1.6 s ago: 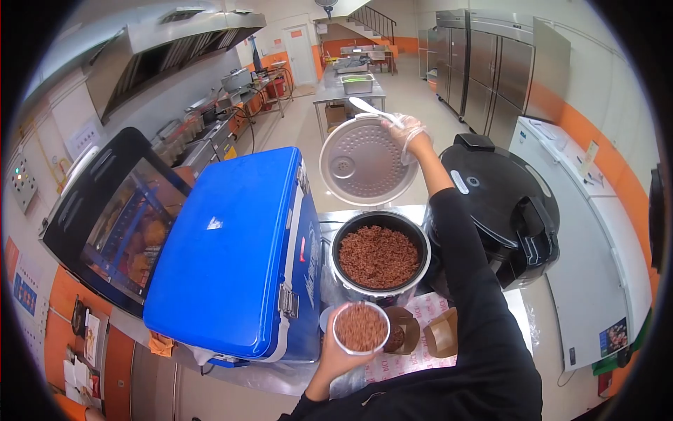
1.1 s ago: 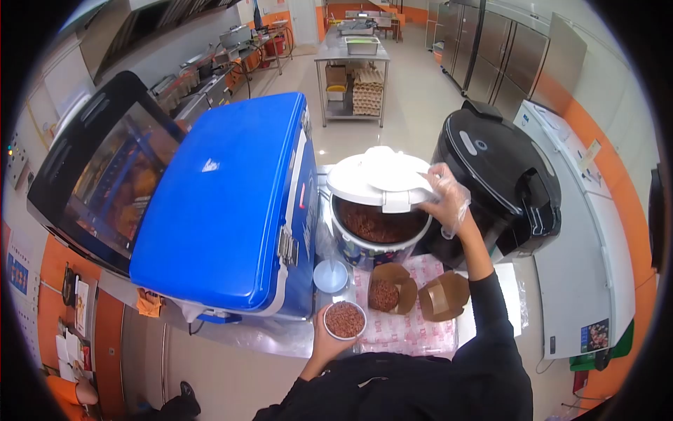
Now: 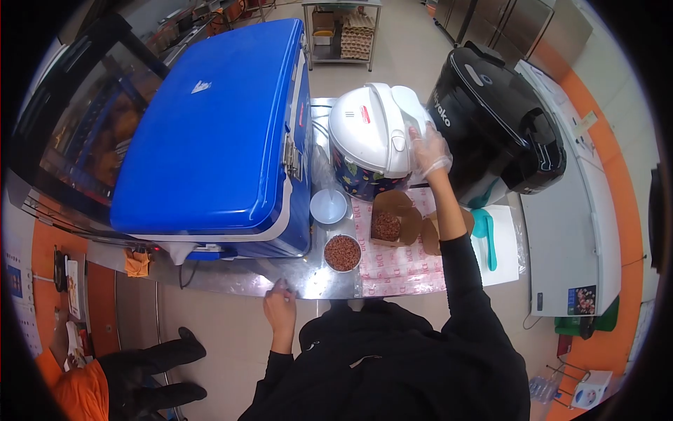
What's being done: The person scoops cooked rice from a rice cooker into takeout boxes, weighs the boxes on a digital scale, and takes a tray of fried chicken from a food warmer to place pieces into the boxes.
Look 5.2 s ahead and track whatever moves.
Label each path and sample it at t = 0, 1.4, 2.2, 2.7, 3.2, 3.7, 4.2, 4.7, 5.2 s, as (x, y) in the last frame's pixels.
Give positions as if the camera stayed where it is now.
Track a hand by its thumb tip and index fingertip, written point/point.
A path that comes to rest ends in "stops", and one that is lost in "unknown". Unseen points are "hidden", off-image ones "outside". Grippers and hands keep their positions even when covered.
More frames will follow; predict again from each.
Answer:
white rice paddle: (412, 112) (411, 117) (411, 117) (411, 117) (426, 116) (394, 227) (394, 229) (450, 238) (448, 226)
small plastic portion bowl: (342, 254) (474, 246) (449, 220) (421, 241) (343, 258) stops
brown paper takeout box: (440, 232) (440, 232) (438, 229) (456, 222) stops
left hand: (296, 296)/(283, 280) (439, 279)/(425, 268) (443, 244)/(432, 255) (457, 265)/(406, 211) (362, 274)/(327, 246) (410, 252)/(373, 219) (407, 252)/(377, 228) (454, 263)/(429, 228) (452, 251)/(427, 213)
right hand: (407, 130)/(428, 122) (506, 222)/(477, 221) (453, 215)/(462, 205) (464, 203)/(439, 203) (428, 135)/(433, 134) (409, 236)/(411, 233) (409, 231)/(411, 229) (460, 237)/(464, 239) (462, 225)/(463, 226)

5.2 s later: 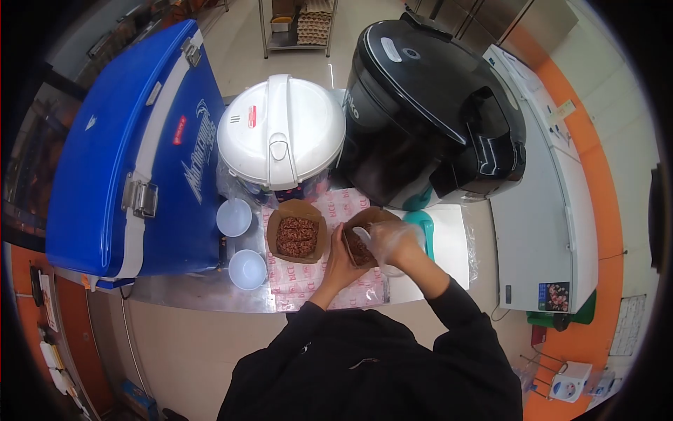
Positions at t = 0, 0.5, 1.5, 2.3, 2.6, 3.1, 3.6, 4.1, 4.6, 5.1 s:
white rice paddle: (366, 238) (370, 247) (302, 133) hidden hidden hidden hidden hidden hidden hidden
brown paper takeout box: (297, 233) (297, 233) (295, 234) (238, 354) outside outside hidden hidden hidden hidden
brown paper takeout box: (365, 238) (370, 235) (371, 241) (339, 283) (196, 369) (104, 395) (76, 390) (80, 392) hidden hidden
left hand: (373, 266)/(338, 223) (375, 267)/(339, 223) (325, 251)/(266, 242) (270, 377)/(191, 352) outside unknown
right hand: (376, 241)/(381, 240) (386, 247)/(389, 248) (389, 238)/(412, 246) (281, 255)/(283, 237) (176, 338)/(175, 319) (101, 382)/(102, 372) (73, 384)/(74, 377) (86, 392)/(79, 383) unknown

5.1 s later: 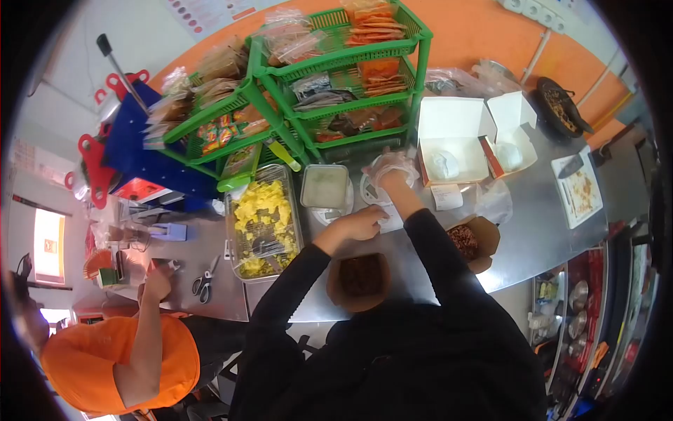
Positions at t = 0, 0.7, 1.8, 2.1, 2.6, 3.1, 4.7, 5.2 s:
brown paper takeout box: (359, 280) (359, 280) (359, 280) (359, 280) (374, 241) (380, 175) stops
white paper receipt: (390, 220) (403, 230) stops
left hand: (378, 226)/(388, 217) (381, 219)/(379, 202) (385, 220)/(372, 173) (387, 253)/(368, 209) (351, 245)/(343, 252) (351, 206)/(330, 207) unknown
right hand: (367, 169)/(390, 147) (381, 192)/(380, 161) (382, 187)/(389, 157) (381, 188)/(377, 167) (406, 232)/(411, 237) (423, 169)/(439, 175) unknown

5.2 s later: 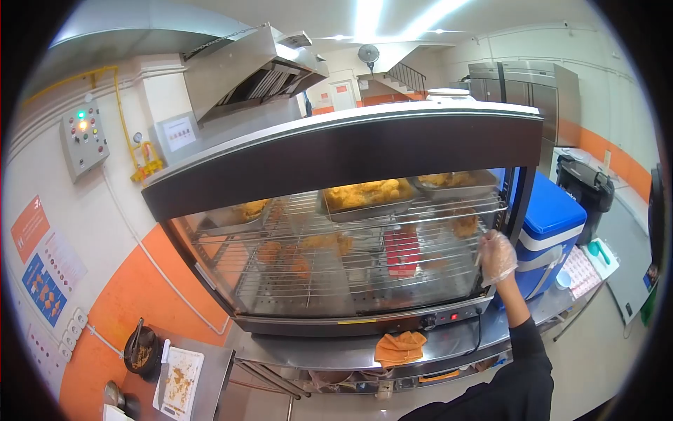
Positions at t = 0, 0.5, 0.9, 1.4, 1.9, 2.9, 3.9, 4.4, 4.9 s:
metal tray of fried chicken: (454, 184) (449, 180) (452, 181) (498, 288) outside hidden hidden hidden hidden

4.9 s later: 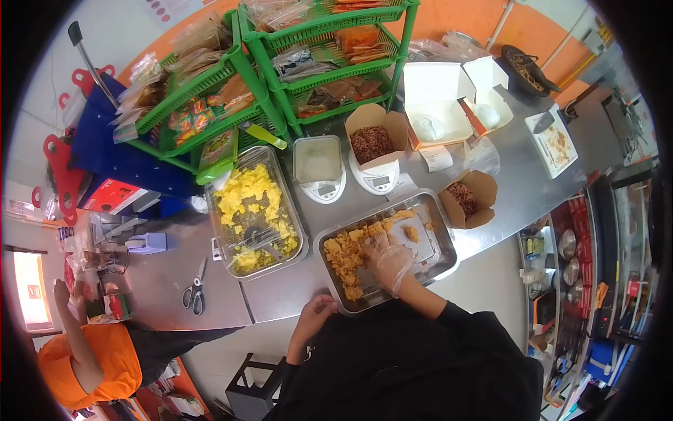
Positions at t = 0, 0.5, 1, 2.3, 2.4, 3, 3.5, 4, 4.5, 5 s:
handful of fried chicken pieces: (370, 248) (390, 247) (385, 127) (367, 149) stops
left hand: (334, 304)/(335, 301) (332, 294)/(334, 291) (306, 290)/(316, 297) (334, 287)/(330, 275) (334, 289)/(330, 277) (335, 293)/(329, 281) (335, 294)/(330, 281) (329, 292)/(329, 283) (327, 286)/(330, 277) (323, 291)/(309, 277)
right hand: (371, 263)/(370, 247) (394, 254)/(386, 244) (386, 142)/(384, 133) (371, 241)/(369, 232) (373, 241)/(372, 235) (358, 138)/(369, 135) (365, 145)/(371, 142) (379, 204)/(386, 205) (390, 209)/(392, 206) (373, 151)/(374, 141)

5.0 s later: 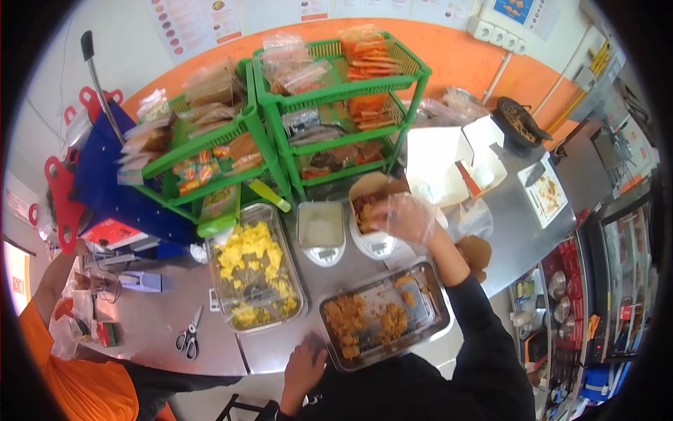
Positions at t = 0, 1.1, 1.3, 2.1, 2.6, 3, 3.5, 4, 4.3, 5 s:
brown paper takeout box: (373, 204) (396, 201) (489, 207) (516, 250) stops
brown paper takeout box: (474, 256) (474, 256) (474, 256) (467, 262) (473, 240) (386, 204) (379, 206) stops
handful of fried chicken pieces: (366, 218) (389, 213) (478, 209) (505, 248) stops
left hand: (322, 350)/(309, 336) (383, 199)/(373, 197) (488, 214)/(468, 193) (459, 265)/(442, 270) (456, 237)/(448, 243) (371, 198)/(361, 209) (386, 270)/(367, 261) (383, 253)/(353, 243) (384, 253)/(354, 244) (383, 250)/(347, 242)
right hand: (377, 224)/(378, 214) (421, 206)/(430, 218) (504, 210)/(506, 220) (516, 259)/(517, 273) (496, 235)/(499, 247) (414, 203)/(417, 212) (441, 211)/(431, 224) (426, 225)/(427, 235) (426, 226)/(426, 237) (416, 267)/(424, 267)

